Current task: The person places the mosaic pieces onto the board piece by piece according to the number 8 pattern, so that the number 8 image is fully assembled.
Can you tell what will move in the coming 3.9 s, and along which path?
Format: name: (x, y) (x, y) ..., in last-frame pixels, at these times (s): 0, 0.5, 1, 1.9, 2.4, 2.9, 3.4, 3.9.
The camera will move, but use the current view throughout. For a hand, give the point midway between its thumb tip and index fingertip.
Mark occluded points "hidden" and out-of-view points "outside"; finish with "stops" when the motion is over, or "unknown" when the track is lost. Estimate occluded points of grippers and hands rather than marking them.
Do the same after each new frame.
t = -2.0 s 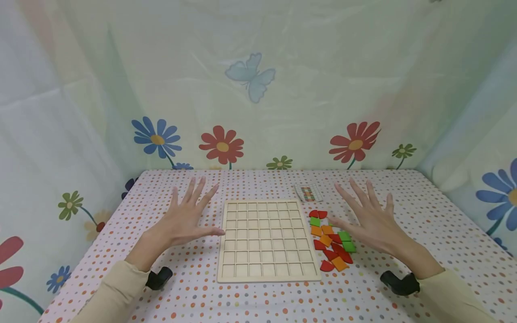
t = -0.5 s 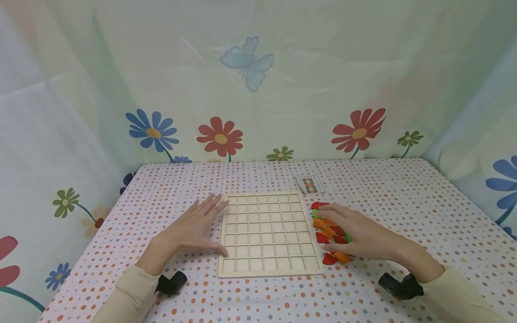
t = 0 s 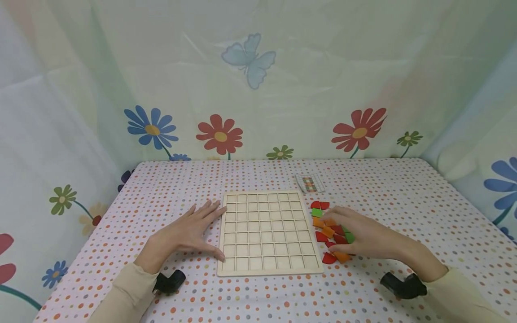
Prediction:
red quarter-circle tile: (329, 258) (329, 258) (328, 259) (321, 243) (269, 210) (254, 201) (252, 203) (253, 207)
right hand: (333, 239) (334, 263) (336, 263) (327, 250) (281, 211) (265, 199) (263, 199) (264, 203)

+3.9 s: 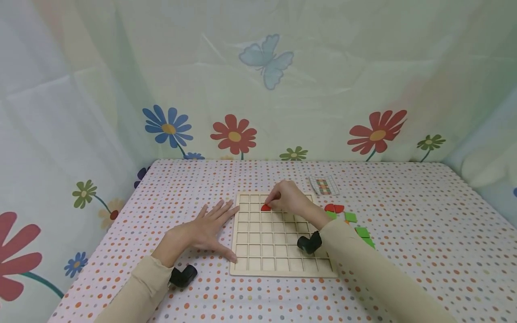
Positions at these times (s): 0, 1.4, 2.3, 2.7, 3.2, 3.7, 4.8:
orange square tile: (332, 226) (332, 226) (333, 226) (332, 226) (333, 226) (333, 226) (281, 204)
right hand: (277, 205) (340, 221) (341, 229) (341, 229) (343, 229) (342, 230) (291, 204)

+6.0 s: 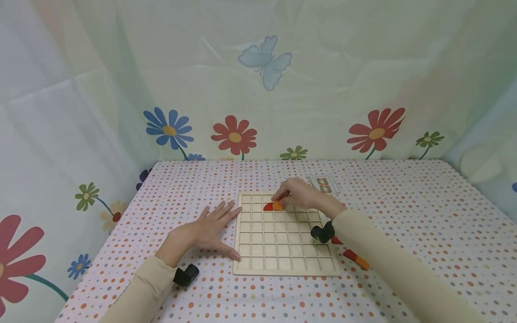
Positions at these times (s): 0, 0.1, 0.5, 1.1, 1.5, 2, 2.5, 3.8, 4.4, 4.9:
red quarter-circle tile: (337, 240) (337, 240) (337, 240) (337, 240) (337, 240) (337, 240) (336, 238) (335, 238) (326, 220) (299, 207)
right hand: (288, 203) (289, 203) (287, 205) (287, 204) (288, 204) (311, 221) (347, 240) (343, 242) (335, 222) (309, 205)

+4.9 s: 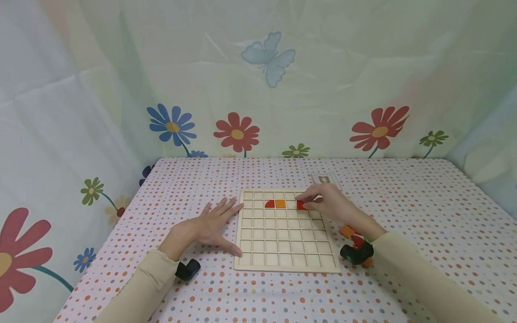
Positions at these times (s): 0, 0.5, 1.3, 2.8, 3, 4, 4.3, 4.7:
red quarter-circle tile: (301, 205) (293, 202) stops
right hand: (311, 203) (304, 199) (299, 202) (326, 238) (344, 244) (356, 252) (358, 252) (368, 220)

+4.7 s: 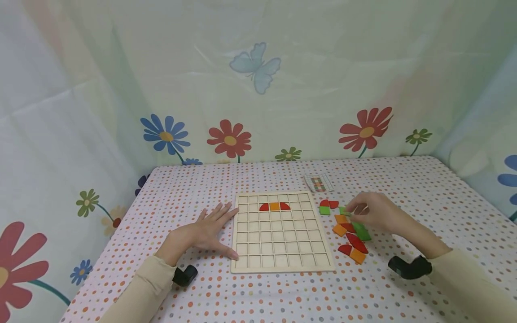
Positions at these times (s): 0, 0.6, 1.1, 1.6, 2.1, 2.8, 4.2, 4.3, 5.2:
green square tile: (344, 211) (344, 211) (345, 210) (345, 210) (320, 204) (265, 215) stops
right hand: (359, 218) (354, 213) (355, 212) (355, 211) (329, 202) (275, 213) (274, 213) (275, 214) (355, 225)

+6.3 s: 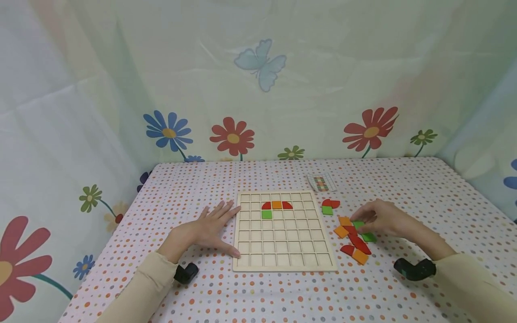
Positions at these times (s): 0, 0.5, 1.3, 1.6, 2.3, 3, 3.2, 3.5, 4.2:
green square tile: (359, 225) (359, 225) (343, 212) (310, 209) (289, 213) stops
right hand: (367, 226) (367, 226) (350, 212) (319, 206) (298, 210) (299, 211) (299, 211) (299, 211) (301, 214)

